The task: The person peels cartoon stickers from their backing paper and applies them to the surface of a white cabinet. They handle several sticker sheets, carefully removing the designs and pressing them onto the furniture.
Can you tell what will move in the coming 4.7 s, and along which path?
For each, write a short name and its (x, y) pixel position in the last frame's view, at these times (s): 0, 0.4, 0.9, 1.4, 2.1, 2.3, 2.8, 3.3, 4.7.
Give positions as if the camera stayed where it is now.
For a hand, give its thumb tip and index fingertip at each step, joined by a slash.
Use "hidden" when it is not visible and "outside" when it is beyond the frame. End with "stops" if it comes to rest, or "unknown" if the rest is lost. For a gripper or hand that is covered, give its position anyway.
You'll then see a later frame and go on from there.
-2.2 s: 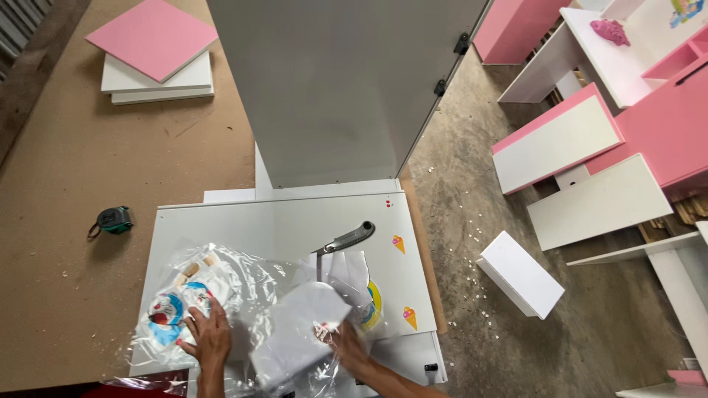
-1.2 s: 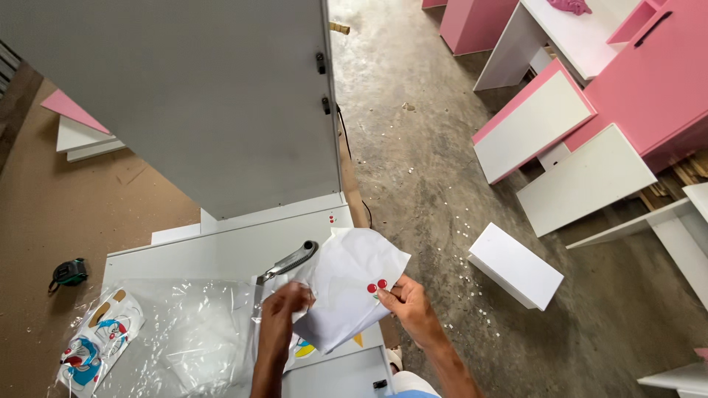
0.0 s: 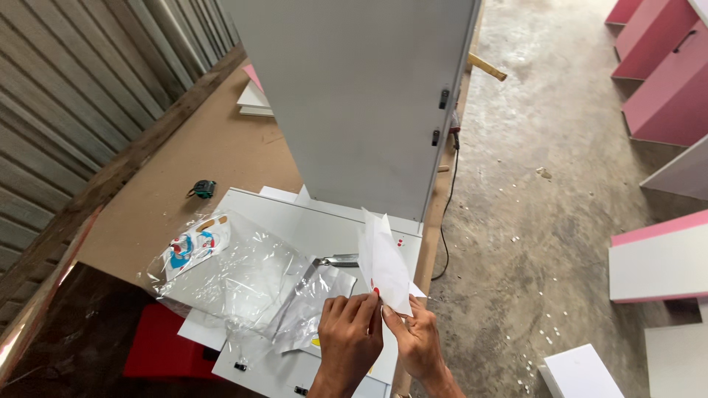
white sticker backing sheet: (384, 263) (374, 264) (366, 265) (363, 264) (344, 274) (348, 273) (354, 259) (372, 276) (364, 288)
red cherry sticker: (376, 292) (367, 293) (363, 292) (356, 289) (345, 300) (344, 295) (338, 294) (339, 295) hidden
left hand: (375, 299)/(377, 298) (363, 300)/(367, 302) (361, 299)/(360, 291) (354, 303)/(358, 299) (343, 309)/(347, 316) (341, 309)/(345, 310) (333, 306)/(334, 294) (330, 309)/(335, 296) (329, 315)/(331, 324)
right hand: (386, 308)/(374, 298) (379, 308)/(374, 321) (375, 295)/(371, 284) (368, 302)/(366, 299) (359, 308)/(357, 312) (356, 307)/(357, 311) (354, 299)/(347, 290) (349, 302)/(349, 290) (344, 313)/(347, 308)

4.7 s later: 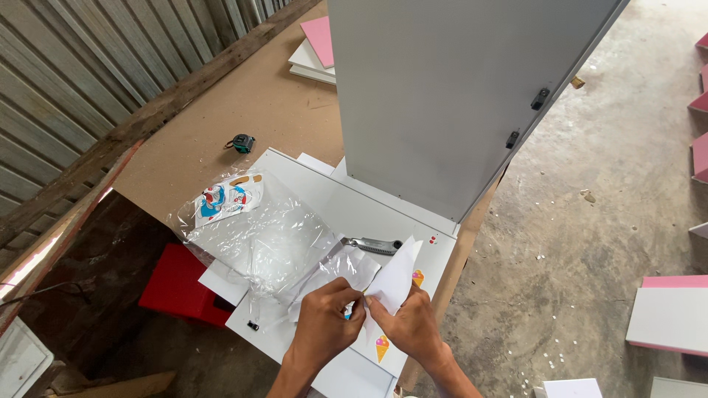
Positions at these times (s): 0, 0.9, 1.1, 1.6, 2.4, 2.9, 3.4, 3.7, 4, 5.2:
white sticker backing sheet: (394, 279) (372, 255) (368, 254) (326, 246) (274, 218) (261, 220) stops
red cherry sticker: hidden (350, 279) (343, 280) (290, 261) (234, 196) (300, 193) (369, 218) (438, 257) (449, 247) (439, 251)
left hand: (358, 300)/(359, 309) (343, 286)/(347, 292) (336, 281)/(341, 287) (285, 257)/(289, 262) (223, 204)/(224, 201) (289, 191)/(292, 197) (317, 214)/(325, 210) (367, 276)/(378, 259) (401, 265)/(413, 248) (423, 246)/(424, 243)
right hand: (371, 300)/(375, 296) (361, 285)/(361, 284) (359, 281)/(357, 278) (317, 256)/(318, 252) (294, 211)/(306, 212) (309, 192)/(307, 190) (375, 226)/(374, 226) (442, 263)/(442, 268) (454, 251)/(456, 251) (443, 251)/(447, 254)

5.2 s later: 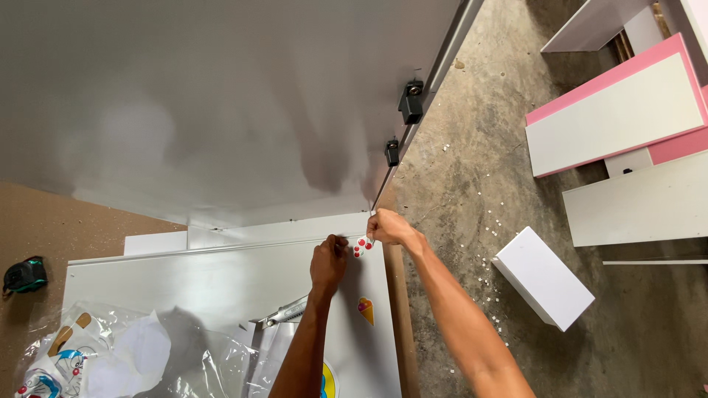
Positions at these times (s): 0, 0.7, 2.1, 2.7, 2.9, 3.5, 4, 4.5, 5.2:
left hand: (345, 251)/(345, 247) (347, 243)/(348, 248) (350, 243)/(345, 247) stops
right hand: (368, 237)/(373, 237) (366, 253)/(366, 252) (376, 245)/(376, 244) stops

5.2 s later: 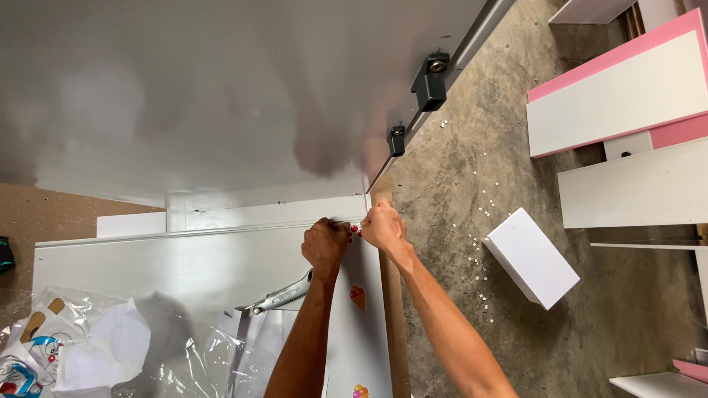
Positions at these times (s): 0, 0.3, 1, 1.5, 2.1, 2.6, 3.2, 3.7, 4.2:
left hand: (347, 227)/(334, 233) (347, 226)/(335, 232) (341, 226)/(336, 232) (353, 231)/(352, 240) (349, 231)/(348, 233) (341, 227)/(341, 229) stops
right hand: (366, 225)/(367, 228) (372, 231)/(376, 230) (366, 228)/(369, 227) (365, 232)/(367, 233) (363, 239)/(366, 238) stops

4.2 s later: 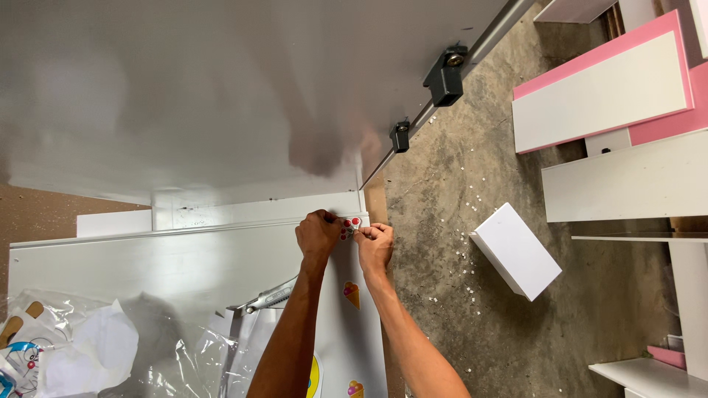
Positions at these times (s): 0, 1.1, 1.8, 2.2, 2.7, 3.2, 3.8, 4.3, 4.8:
right hand: (354, 235)/(357, 233) (356, 235)/(357, 233) (354, 234)/(356, 233) (356, 235)/(355, 236) (357, 236)/(356, 237) (358, 219)/(367, 230) (354, 235)/(366, 228) (345, 233)/(365, 227) (353, 220)/(367, 225)

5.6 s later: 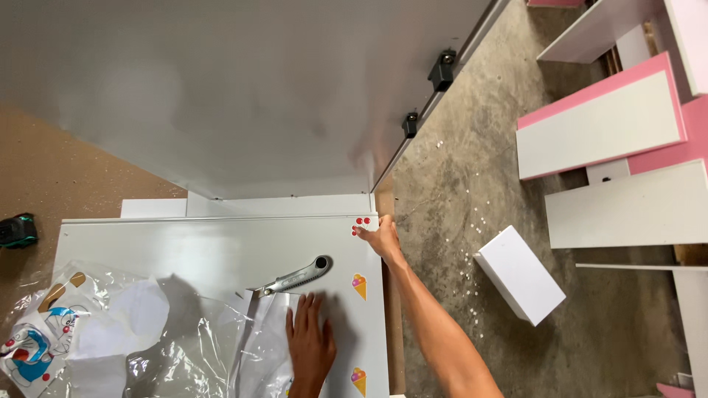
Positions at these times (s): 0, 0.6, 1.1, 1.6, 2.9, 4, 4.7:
left hand: (326, 320)/(319, 295) (313, 347)/(303, 321) stops
right hand: (356, 227)/(376, 225) (357, 228)/(376, 223) (356, 224)/(373, 229) (371, 217)/(381, 220) (364, 238)/(349, 214) (366, 241)/(350, 223) (352, 220)/(369, 206)

